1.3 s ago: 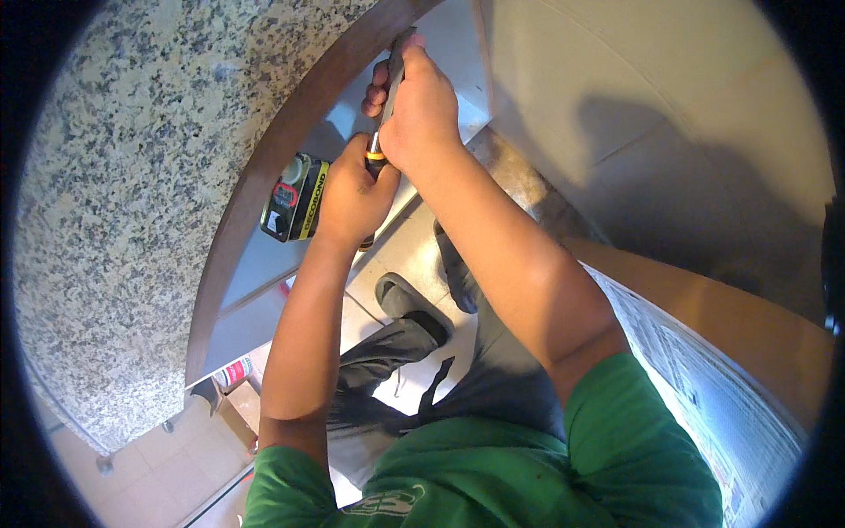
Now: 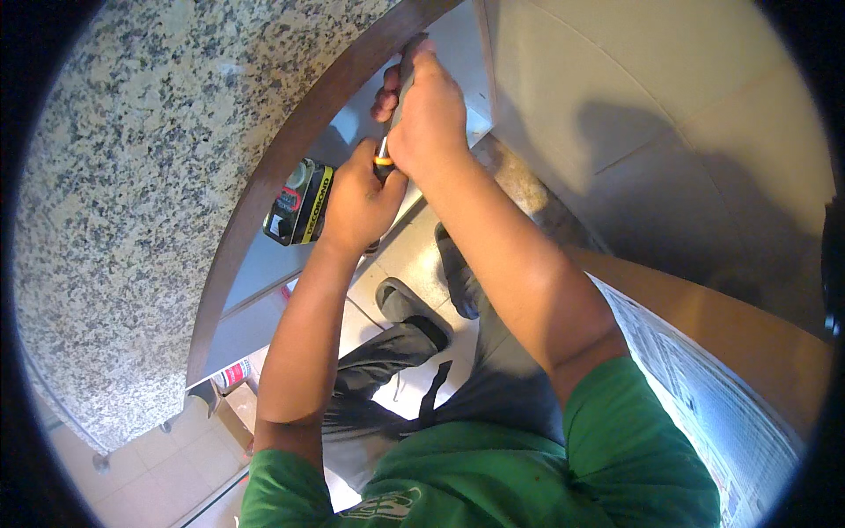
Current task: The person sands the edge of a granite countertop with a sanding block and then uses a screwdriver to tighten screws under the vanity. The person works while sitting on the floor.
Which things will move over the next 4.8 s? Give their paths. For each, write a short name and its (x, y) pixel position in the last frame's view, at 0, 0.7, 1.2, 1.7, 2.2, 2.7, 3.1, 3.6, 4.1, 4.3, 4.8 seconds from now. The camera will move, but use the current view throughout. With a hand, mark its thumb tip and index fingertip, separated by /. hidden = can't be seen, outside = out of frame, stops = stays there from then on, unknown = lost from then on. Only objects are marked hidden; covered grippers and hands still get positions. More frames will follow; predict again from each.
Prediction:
chisel with black and yellow handle: (384, 148) (398, 132) (400, 130) (394, 134) (400, 134) (399, 137) (400, 142) (396, 138) stops
left hand: (402, 168)/(386, 161) (412, 156)/(396, 147) (408, 156)/(393, 150) (402, 162)/(388, 150) (411, 163)/(394, 149) (416, 166)/(406, 152) (417, 168)/(407, 162) (413, 164)/(406, 155) stops
right hand: (425, 44)/(401, 56) (439, 30)/(418, 43) (450, 32)/(422, 45) (438, 38)/(413, 51) (445, 36)/(417, 49) (449, 35)/(411, 49) (434, 41)/(414, 55) (432, 41)/(413, 55) (436, 36)/(415, 54) stops

